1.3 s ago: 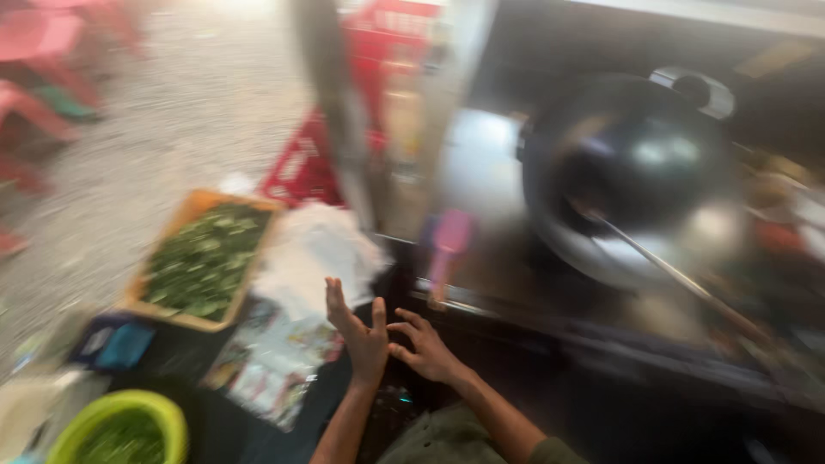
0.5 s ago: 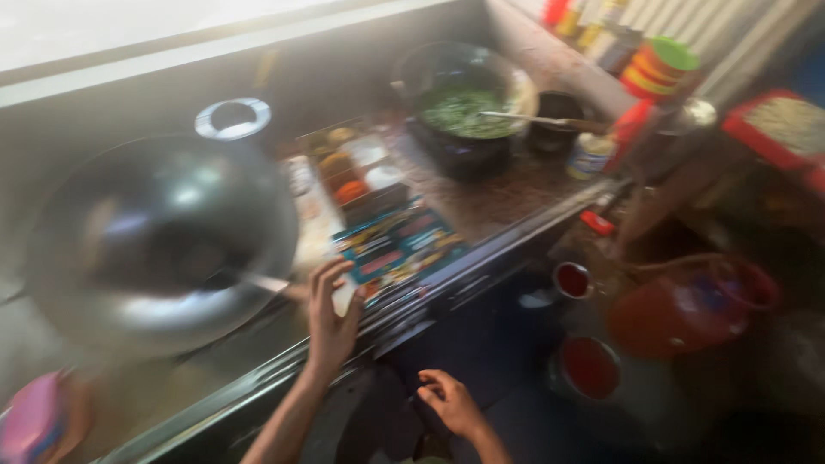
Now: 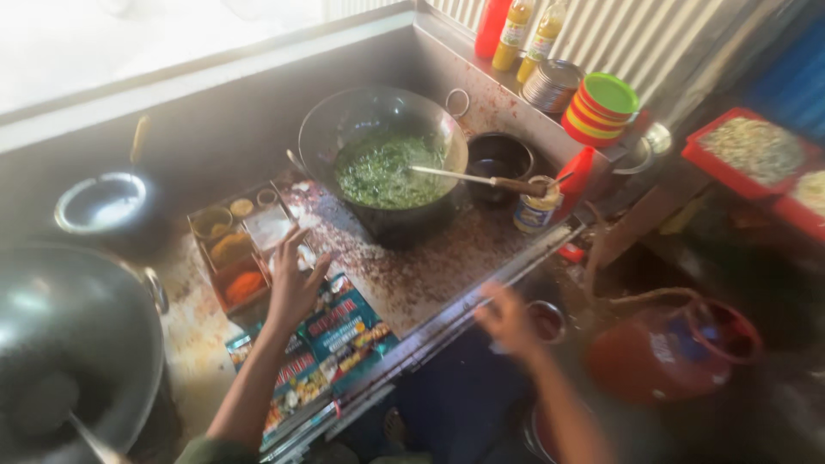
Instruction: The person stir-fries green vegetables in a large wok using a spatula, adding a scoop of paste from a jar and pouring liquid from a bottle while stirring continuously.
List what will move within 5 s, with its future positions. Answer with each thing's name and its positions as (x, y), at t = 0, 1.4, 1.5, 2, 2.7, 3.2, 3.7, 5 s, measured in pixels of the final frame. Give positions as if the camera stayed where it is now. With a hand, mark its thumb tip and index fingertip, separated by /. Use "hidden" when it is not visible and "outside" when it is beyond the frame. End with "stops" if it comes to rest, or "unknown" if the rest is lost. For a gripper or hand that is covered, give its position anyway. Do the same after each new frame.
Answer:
long metal spatula with wooden handle: (469, 178) (479, 116) (460, 121) (426, 152) (450, 123) (399, 115) (490, 136) (475, 110)
left hand: (327, 259)/(305, 230) (296, 203)/(279, 193) (296, 202)/(278, 193) (292, 186)/(277, 185) (303, 186)/(283, 182) (306, 195)/(284, 183) (300, 188)/(285, 185) (301, 195)/(289, 182)
right hand: (476, 309)/(482, 290) (517, 86)/(517, 89) (490, 98)/(491, 101) (495, 150)/(471, 140) (487, 113)/(489, 109) (442, 102)/(445, 95) (555, 115)/(539, 104) (496, 82)/(502, 74)

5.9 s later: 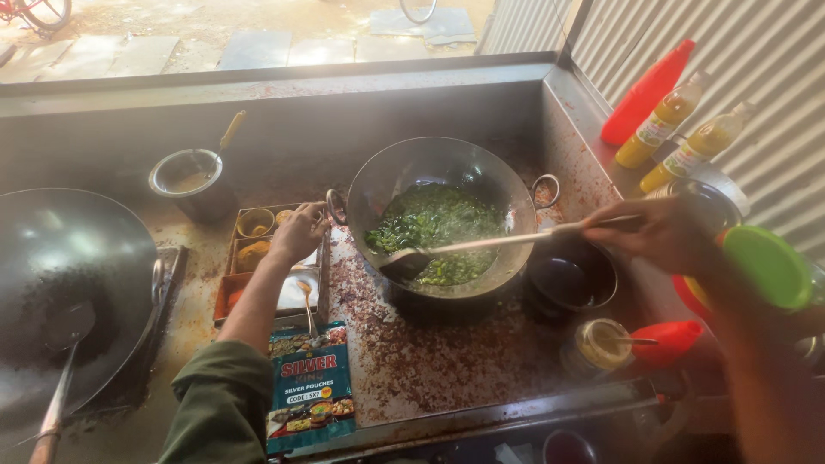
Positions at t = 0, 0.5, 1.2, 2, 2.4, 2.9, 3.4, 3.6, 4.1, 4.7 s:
long metal spatula with wooden handle: (503, 240) (525, 181) (461, 229) (550, 189) (465, 180) (523, 250) (471, 209) (538, 184) (444, 213) (500, 246)
left hand: (329, 222)/(324, 205) (324, 225)/(312, 199) (330, 226)/(315, 195) (327, 233)/(314, 199) (326, 240)/(313, 203) (334, 239)/(318, 198) (330, 242)/(316, 208) (325, 246)/(314, 213) (333, 243)/(317, 205) (336, 240)/(324, 207)
right hand: (591, 234)/(585, 220) (592, 174)/(596, 168) (535, 251)/(514, 236) (605, 176)/(616, 176) (517, 184)/(526, 175) (618, 271)/(595, 249) (525, 232)/(511, 219) (594, 188)/(606, 187) (505, 241)/(502, 222) (562, 271)/(553, 260)

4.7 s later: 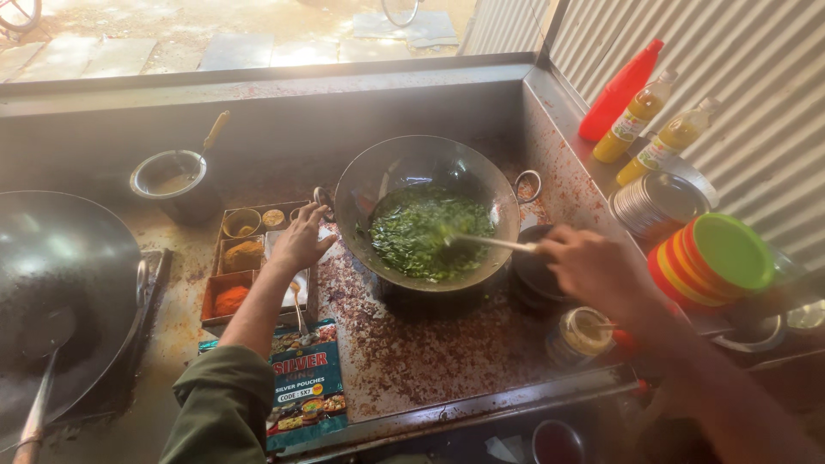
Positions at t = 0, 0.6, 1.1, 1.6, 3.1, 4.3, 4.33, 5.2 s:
long metal spatula with wooden handle: (496, 242) (481, 189) (495, 254) (477, 257) hidden (516, 258) (516, 258) hidden
left hand: (333, 239)/(322, 206) (331, 240)/(322, 216) (334, 237)/(326, 213) (332, 245)/(323, 221) outside (360, 437)/(366, 402) (376, 435)/(382, 400) outside
right hand: (557, 266)/(548, 256) (524, 191)/(537, 189) (577, 273)/(560, 252) (537, 306)/(532, 290) outside outside outside outside

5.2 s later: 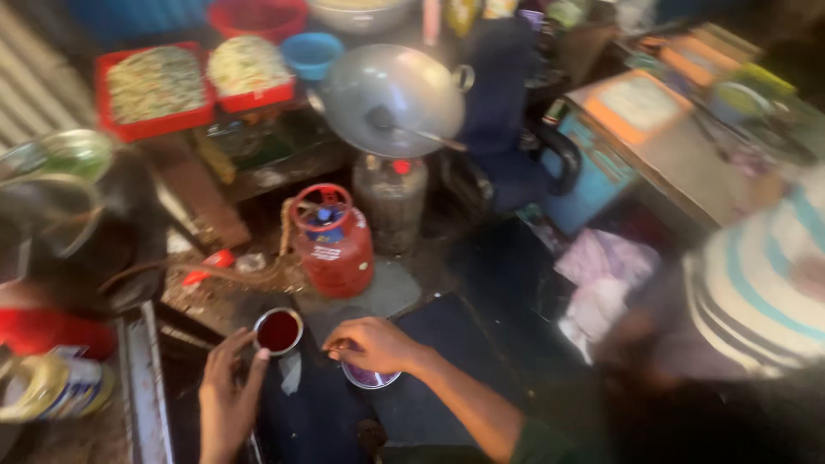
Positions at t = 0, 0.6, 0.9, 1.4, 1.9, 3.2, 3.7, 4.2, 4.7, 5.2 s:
dark red cloth: hidden hidden hidden outside outside outside outside outside (524, 79) (475, 320)
left hand: (264, 351)/(251, 332) (432, 236)/(430, 221) (501, 172)/(497, 160) (527, 71)/(514, 61) (518, 61)/(505, 50) (498, 82)/(483, 78) outside (465, 54)/(442, 50) (493, 140)/(419, 155) (425, 355)/(376, 417)
right hand: (334, 360)/(328, 350) (474, 257)/(474, 251) (517, 209)/(515, 204) (520, 118)/(517, 118) (508, 75)/(507, 66) outside outside (501, 39)/(479, 1) (469, 134)/(436, 117) (441, 331)/(401, 332)

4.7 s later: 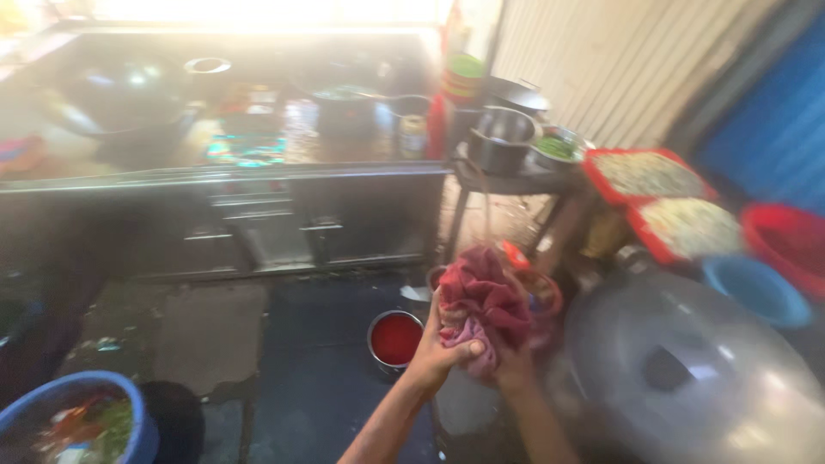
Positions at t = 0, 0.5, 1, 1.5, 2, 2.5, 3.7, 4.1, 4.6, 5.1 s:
long metal spatula with wooden handle: hidden (315, 155) (315, 155) (317, 162) (305, 132) (335, 115) (305, 115) (308, 118) (283, 118) (309, 105)
dark red cloth: (482, 304) (273, 282) (134, 152) (190, 116) (206, 117) stops
left hand: (477, 344)/(450, 281) (291, 299)/(263, 271) (130, 148)/(98, 141) (208, 121)/(168, 103) (219, 138)/(198, 125) (218, 147)/(196, 128) (216, 143)/(201, 126) (217, 152)/(201, 129) (214, 149)/(201, 130) (211, 146)/(201, 127)
right hand: (480, 319)/(487, 283) (306, 314)/(303, 278) (309, 152)/(313, 127) (338, 179)/(331, 163) (319, 130)/(307, 120) (344, 92)/(352, 96) (319, 101)/(324, 94) (316, 100)/(333, 102) (306, 98)/(295, 92) (326, 81)/(319, 83)

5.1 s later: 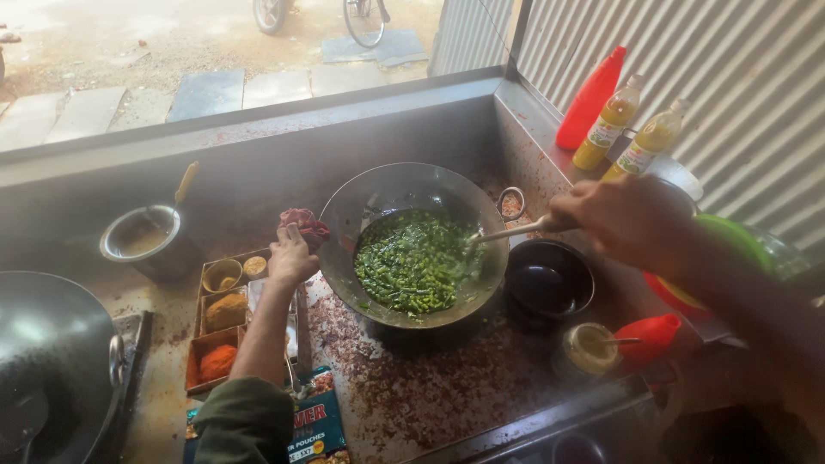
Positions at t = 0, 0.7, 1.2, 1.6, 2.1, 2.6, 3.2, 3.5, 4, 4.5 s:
long metal spatula with wooden handle: (513, 232) (515, 246) (486, 264) (453, 272) (440, 267) (418, 258) (490, 191) (424, 201) (478, 270) (467, 234)
left hand: (312, 260)/(292, 226) (312, 265)/(294, 228) (317, 262)/(297, 229) (317, 258)/(292, 225) (313, 258)/(291, 227) (312, 256)/(290, 226) (313, 260)/(294, 227) (310, 262)/(292, 229) (313, 258)/(275, 233) (316, 263)/(276, 237)
right hand: (596, 227)/(570, 222) (579, 228)/(562, 224) (556, 260)/(547, 242) (534, 280)/(529, 257) (511, 282)/(514, 264) (482, 270)/(483, 252) (532, 188)/(547, 182) (480, 200)/(483, 188) (581, 295)/(549, 269) (530, 246)/(526, 230)

